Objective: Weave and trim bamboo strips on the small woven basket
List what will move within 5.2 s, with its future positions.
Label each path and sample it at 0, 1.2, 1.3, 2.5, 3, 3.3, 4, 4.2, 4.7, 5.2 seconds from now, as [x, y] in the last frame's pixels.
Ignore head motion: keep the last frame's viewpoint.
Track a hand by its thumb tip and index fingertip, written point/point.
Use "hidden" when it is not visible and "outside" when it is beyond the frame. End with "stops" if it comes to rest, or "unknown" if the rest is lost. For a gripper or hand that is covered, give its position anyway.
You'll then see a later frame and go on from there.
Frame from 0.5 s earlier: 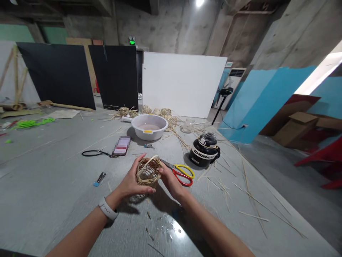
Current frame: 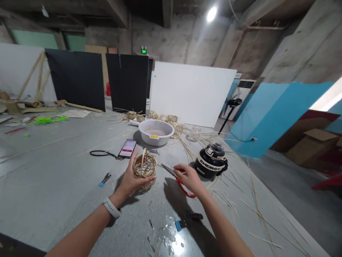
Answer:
small woven bamboo basket: [144, 170] [156, 180] [156, 181] [154, 191] [149, 182] [142, 167] [143, 164] [145, 164] [142, 162] [146, 165]
scissors with red and yellow handles: [180, 180] [180, 180] [180, 180] [180, 180] [180, 180] [179, 179] [181, 179] [180, 177] [178, 171] [175, 172]
left hand: [155, 177]/[140, 153] [158, 192]/[153, 163] [159, 193]/[152, 163] [155, 205]/[158, 169] [155, 185]/[151, 162] [153, 172]/[135, 151] [151, 171]/[137, 152] [153, 177]/[141, 154] [147, 172]/[137, 149] [149, 175]/[142, 152]
right hand: [173, 167]/[172, 167] [160, 180]/[155, 167] [160, 179]/[156, 167] [166, 174]/[161, 169] [170, 165]/[164, 167] [179, 179]/[179, 181] [187, 185]/[187, 181] [185, 181]/[186, 180] [173, 174]/[183, 176] [171, 176]/[180, 176]

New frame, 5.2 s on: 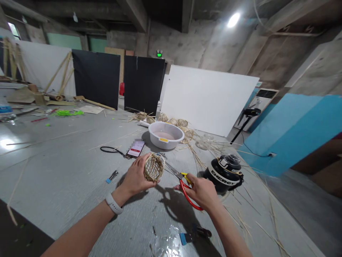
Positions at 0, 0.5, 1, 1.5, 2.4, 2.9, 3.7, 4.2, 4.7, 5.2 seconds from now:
small woven bamboo basket: [154, 168] [153, 169] [151, 168] [157, 183] [165, 191] [161, 193] [150, 178] [153, 188] [154, 171] [157, 180]
scissors with red and yellow handles: [183, 180] [182, 180] [189, 176] [186, 184] [186, 184] [187, 186] [185, 176] [179, 180] [186, 178] [188, 183]
left hand: [156, 179]/[151, 154] [157, 181]/[151, 155] [159, 177]/[149, 154] [157, 171]/[150, 157] [164, 181]/[157, 176] [159, 173]/[153, 176] [148, 158]/[156, 163] [153, 165]/[155, 166] [145, 156]/[147, 158] [149, 162]/[149, 161]
right hand: [179, 183]/[188, 185] [180, 184]/[188, 183] [183, 178]/[191, 181] [180, 180]/[179, 164] [171, 181]/[173, 182] [190, 174]/[186, 178] [181, 180]/[185, 179] [174, 183]/[180, 180] [188, 181]/[190, 182] [170, 188]/[166, 171]

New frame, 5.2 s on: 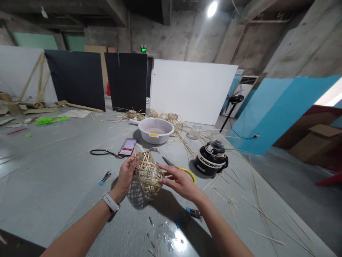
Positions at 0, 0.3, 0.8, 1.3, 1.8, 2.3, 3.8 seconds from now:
small woven bamboo basket: [149, 173] [148, 175] [146, 173] [142, 178] [144, 174] [148, 175] [150, 175]
left hand: [139, 158]/[140, 157] [139, 158]/[139, 161] [138, 157]/[138, 158] [141, 158]/[140, 159] [144, 172]/[142, 151] [145, 176]/[143, 152] [148, 180]/[146, 153]
right hand: [161, 179]/[156, 164] [161, 179]/[155, 169] [159, 178]/[158, 170] [150, 190]/[149, 183] [154, 187]/[153, 181] [155, 183]/[157, 182] [157, 184]/[158, 184]

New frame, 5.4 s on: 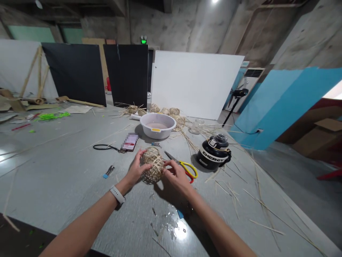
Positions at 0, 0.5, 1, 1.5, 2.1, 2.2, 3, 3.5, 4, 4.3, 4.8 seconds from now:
small woven bamboo basket: [152, 165] [152, 168] [153, 167] [161, 155] [152, 155] [151, 155] [152, 159] [152, 161] stops
left hand: [151, 164]/[147, 151] [151, 167]/[150, 155] [150, 167]/[152, 157] [142, 154]/[140, 146] [143, 157]/[142, 155] [142, 156]/[142, 155] [145, 158]/[144, 155] [145, 159]/[146, 156] stops
right hand: [163, 169]/[163, 168] [159, 176]/[159, 173] [160, 174]/[157, 174] [177, 157]/[172, 160] [169, 160]/[163, 164] [169, 160]/[164, 164] [163, 173]/[165, 155] [167, 170]/[166, 156] [164, 173]/[167, 160] [166, 173]/[167, 159] [165, 170]/[166, 157]

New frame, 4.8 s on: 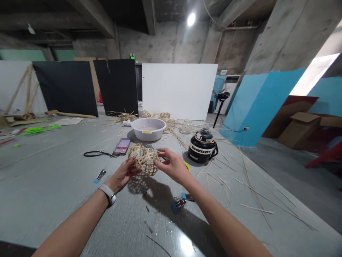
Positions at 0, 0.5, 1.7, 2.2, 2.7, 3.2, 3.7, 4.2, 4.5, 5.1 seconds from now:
small woven bamboo basket: [143, 158] [144, 159] [143, 163] [143, 162] [144, 162] [145, 171] [145, 174] [145, 173] stops
left hand: [137, 157]/[137, 158] [138, 158]/[139, 157] [138, 158]/[139, 154] [138, 156]/[135, 148] [139, 161]/[143, 150] [148, 188]/[148, 156] [148, 192]/[149, 159] [148, 190]/[149, 158] [148, 187]/[148, 158] [149, 184]/[148, 158]
right hand: [155, 163]/[155, 152] [153, 165]/[156, 156] [149, 170]/[152, 160] [152, 165]/[152, 162] [154, 161]/[154, 161] [151, 165]/[151, 166] [149, 168]/[149, 169] [151, 170]/[150, 170] [151, 168]/[149, 169] [148, 171]/[148, 167]

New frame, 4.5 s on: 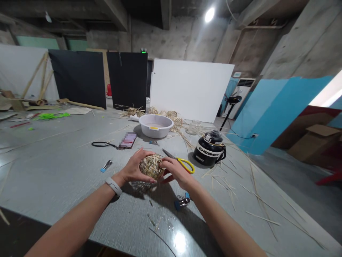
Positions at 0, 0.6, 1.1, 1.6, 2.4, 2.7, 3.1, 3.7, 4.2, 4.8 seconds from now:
small woven bamboo basket: [152, 168] [151, 166] [151, 166] [148, 158] [150, 160] [150, 159] [151, 162] [151, 164] [152, 164] [152, 162]
left hand: [154, 182]/[156, 155] [154, 180]/[156, 154] [155, 182]/[155, 153] [151, 171]/[150, 146] [151, 172]/[151, 147] [151, 171]/[150, 147] [152, 174]/[151, 149] [150, 178]/[152, 150] [138, 147]/[150, 147] [152, 168]/[150, 145]
right hand: [159, 165]/[157, 165] [155, 166]/[154, 163] [157, 168]/[154, 164] [159, 164]/[154, 156] [159, 166]/[155, 158] [157, 164]/[156, 157] [157, 166]/[156, 159] [161, 163]/[157, 160] [159, 159]/[160, 146] [155, 172]/[154, 145]

